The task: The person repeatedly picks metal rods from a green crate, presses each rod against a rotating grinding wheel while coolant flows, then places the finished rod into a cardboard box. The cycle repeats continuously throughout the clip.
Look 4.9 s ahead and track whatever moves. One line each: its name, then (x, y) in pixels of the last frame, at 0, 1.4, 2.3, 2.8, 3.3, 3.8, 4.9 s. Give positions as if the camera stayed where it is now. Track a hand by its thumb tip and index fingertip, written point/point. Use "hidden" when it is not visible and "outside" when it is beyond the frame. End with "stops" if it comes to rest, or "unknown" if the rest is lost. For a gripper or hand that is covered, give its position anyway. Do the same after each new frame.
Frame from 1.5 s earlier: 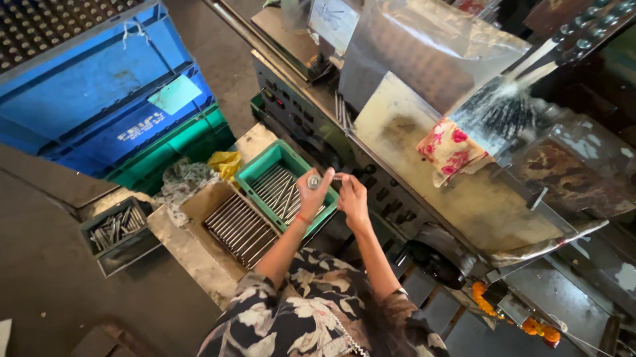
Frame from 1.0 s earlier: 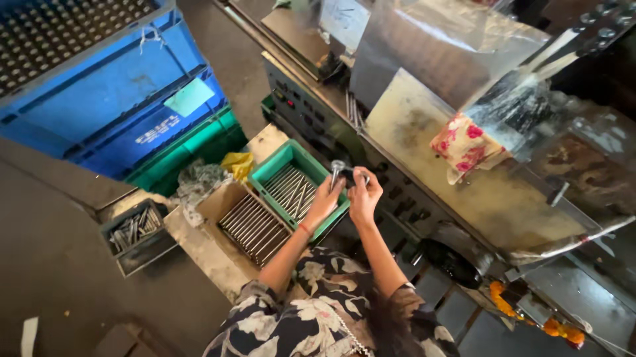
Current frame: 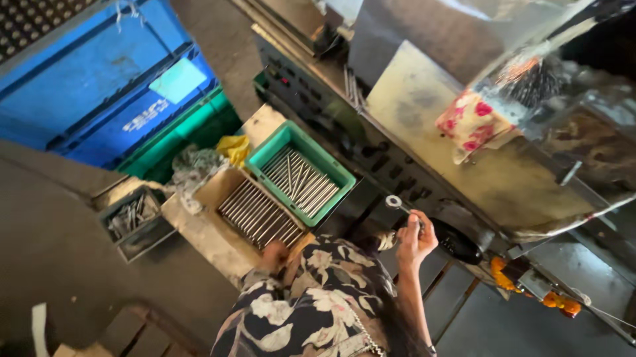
ring-shaped metal drive clamp: (396, 202) (394, 180) (394, 188) (408, 192) (408, 205) (395, 210) (492, 120)
steel rod: hidden (379, 197) (383, 196) (380, 210) (381, 229) (365, 229) (459, 144)
small thin metal key: (417, 220) (416, 202) (414, 208) (421, 221) (426, 230) (407, 225) hidden
left hand: (287, 239)/(290, 246) (397, 189)/(397, 175) (412, 195)/(404, 191) (419, 201)/(415, 200) (424, 213)/(416, 212) (391, 201)/(388, 202) (494, 119)/(483, 121)
right hand: (413, 217)/(412, 213) (412, 198)/(411, 192) (412, 207)/(418, 202) (415, 221)/(406, 224) (422, 232)/(411, 245) (399, 224)/(408, 235) outside

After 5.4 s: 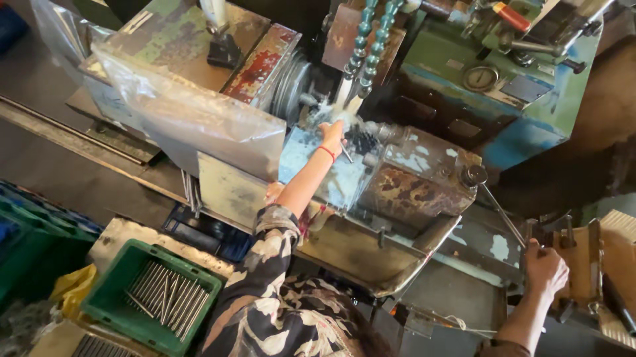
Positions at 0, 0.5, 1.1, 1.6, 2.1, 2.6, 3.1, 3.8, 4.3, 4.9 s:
ring-shaped metal drive clamp: hidden hidden hidden hidden (330, 115) (335, 102) (320, 107) stops
ring-shaped metal drive clamp: hidden hidden hidden (321, 109) (326, 112) (341, 103) (315, 111) (316, 110) (312, 112) (302, 165)
steel rod: (344, 150) (341, 149) (340, 148) (340, 140) (344, 140) (349, 117) (339, 116) stops
steel rod: hidden hidden hidden (342, 116) (343, 127) (357, 117) (332, 118) (333, 116) (327, 122) (299, 173)
left hand: (346, 116)/(341, 120) (343, 113)/(338, 116) (343, 109)/(335, 110) (343, 114)/(337, 104) (345, 106)/(343, 107) (357, 106)/(343, 96) (340, 104)/(322, 98) (341, 101)/(323, 96) (333, 99)/(320, 99) (320, 169)/(314, 179)
right hand: (530, 232)/(538, 248) (541, 238)/(534, 257) (545, 241)/(533, 259) (546, 241)/(535, 258) (547, 241)/(540, 253) (553, 244)/(538, 256) (551, 242)/(542, 252) (535, 242)/(530, 259) (553, 265)/(541, 268) (431, 326)/(426, 323)

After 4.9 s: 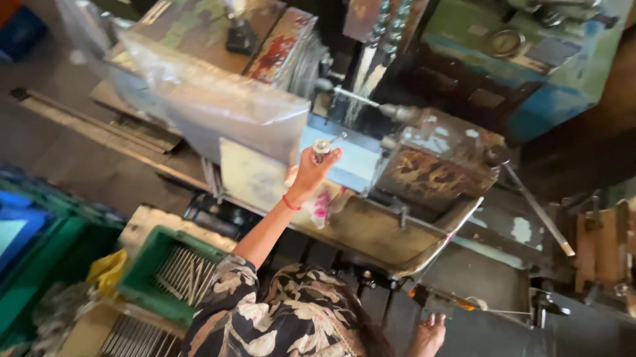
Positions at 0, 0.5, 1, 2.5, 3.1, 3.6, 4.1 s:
ring-shaped metal drive clamp: (322, 148) (232, 229) (191, 277) (303, 294) (280, 284) (288, 279) (269, 281)
steel rod: (319, 156) (228, 235) (185, 285) (159, 281) hidden hidden hidden
small thin metal key: hidden hidden (220, 264) (327, 307) (302, 295) (310, 291) (293, 292)
left hand: (340, 151)/(334, 161) (245, 226)/(236, 228) (201, 266)/(190, 284) (176, 273)/(147, 270) (221, 266)/(222, 269) (234, 282)/(239, 280) (152, 345)/(173, 351)
right hand: (451, 306)/(445, 303) (317, 252)/(313, 239) (225, 259)/(222, 267) (323, 307)/(325, 302) (297, 296)/(300, 290) (306, 292)/(307, 286) (286, 292)/(289, 284)

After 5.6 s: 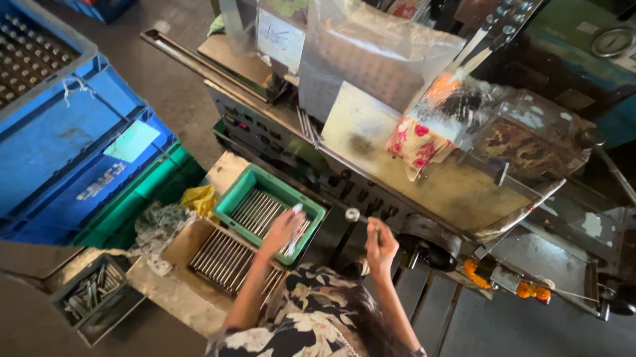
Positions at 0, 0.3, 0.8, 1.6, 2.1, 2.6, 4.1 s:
ring-shaped metal drive clamp: (354, 214) (362, 199) (365, 219) (382, 193) (399, 196) (416, 180) hidden
steel rod: (293, 228) (349, 215) (352, 219) (362, 215) (388, 206) (396, 204) (449, 102)
small thin metal key: (377, 230) (385, 219) (379, 220) (401, 212) (419, 219) (434, 207) hidden
left hand: (301, 217)/(306, 216) (362, 211)/(364, 194) (370, 227)/(369, 215) (396, 197)/(390, 198) (418, 205)/(411, 201) (427, 185)/(423, 184) (455, 74)/(446, 70)
right hand: (370, 227)/(370, 220) (381, 214)/(379, 209) (385, 217)/(378, 229) (400, 213)/(401, 208) (418, 218)/(417, 211) (426, 211)/(421, 218) outside

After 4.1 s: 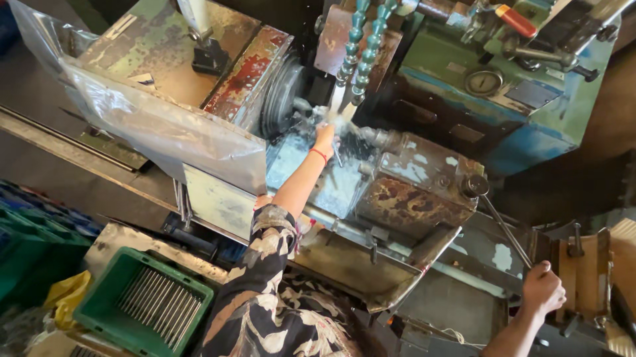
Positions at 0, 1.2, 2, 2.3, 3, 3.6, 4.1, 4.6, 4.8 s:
ring-shaped metal drive clamp: hidden (332, 109) (314, 119) (313, 118) (308, 108) (188, 260) (134, 308) (121, 310) (133, 309)
ring-shaped metal drive clamp: hidden (337, 113) (317, 114) (318, 113) hidden hidden hidden hidden hidden
steel rod: hidden (346, 127) (327, 125) (331, 124) (320, 136) (187, 266) (132, 314) (120, 314) (135, 311)
steel rod: (336, 152) (354, 128) (336, 123) (338, 122) (339, 121) (339, 121) hidden hidden hidden
small thin metal key: hidden hidden hidden hidden hidden (354, 296) outside (152, 313) (161, 305)
left hand: (339, 119)/(332, 113) (358, 116)/(342, 104) (337, 111)/(318, 105) (337, 110)/(319, 104) (319, 109)/(322, 118) (201, 257)/(195, 260) (146, 304)/(137, 314) (138, 301)/(143, 303) (150, 295)/(152, 309)
right hand: (548, 255)/(540, 272) (564, 263)/(547, 272) (547, 262)/(538, 279) (549, 270)/(540, 283) (413, 325)/(406, 327) (416, 292)/(391, 294) outside (152, 307)/(152, 313) (170, 301)/(170, 308)

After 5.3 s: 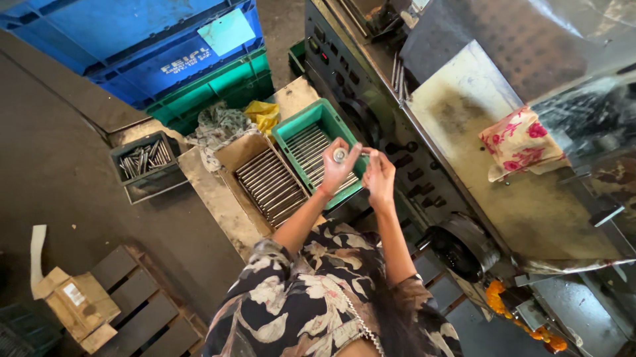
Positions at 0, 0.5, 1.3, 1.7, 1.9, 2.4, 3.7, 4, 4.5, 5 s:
ring-shaped metal drive clamp: (341, 155) (377, 133) (427, 209) (421, 222) (418, 226) (414, 228) (415, 195) (417, 199) (429, 216) (452, 228)
steel rod: (339, 157) (356, 167) hidden hidden hidden hidden hidden hidden hidden hidden
steel rod: hidden hidden hidden hidden hidden (291, 221) (405, 200) (396, 214) (418, 222) (440, 227)
small thin metal key: (369, 156) (399, 153) (446, 228) (439, 242) (437, 246) (431, 248) (427, 216) (432, 226) (444, 248) (406, 249)
left hand: (356, 144)/(344, 156) (367, 169)/(364, 171) (293, 199)/(290, 207) (305, 233)/(297, 232) (306, 234)/(298, 233) (308, 226)/(300, 224) (430, 211)/(426, 201) (432, 213)/(426, 208) (445, 232)/(439, 225) (465, 251)/(456, 241)
right hand: (373, 153)/(363, 155) (397, 145)/(393, 142) (444, 225)/(443, 222) (435, 237)/(436, 233) (433, 242)/(434, 238) (426, 243)/(428, 238) (437, 220)/(423, 225) (433, 221)/(438, 218) (440, 245)/(437, 233) (387, 243)/(384, 245)

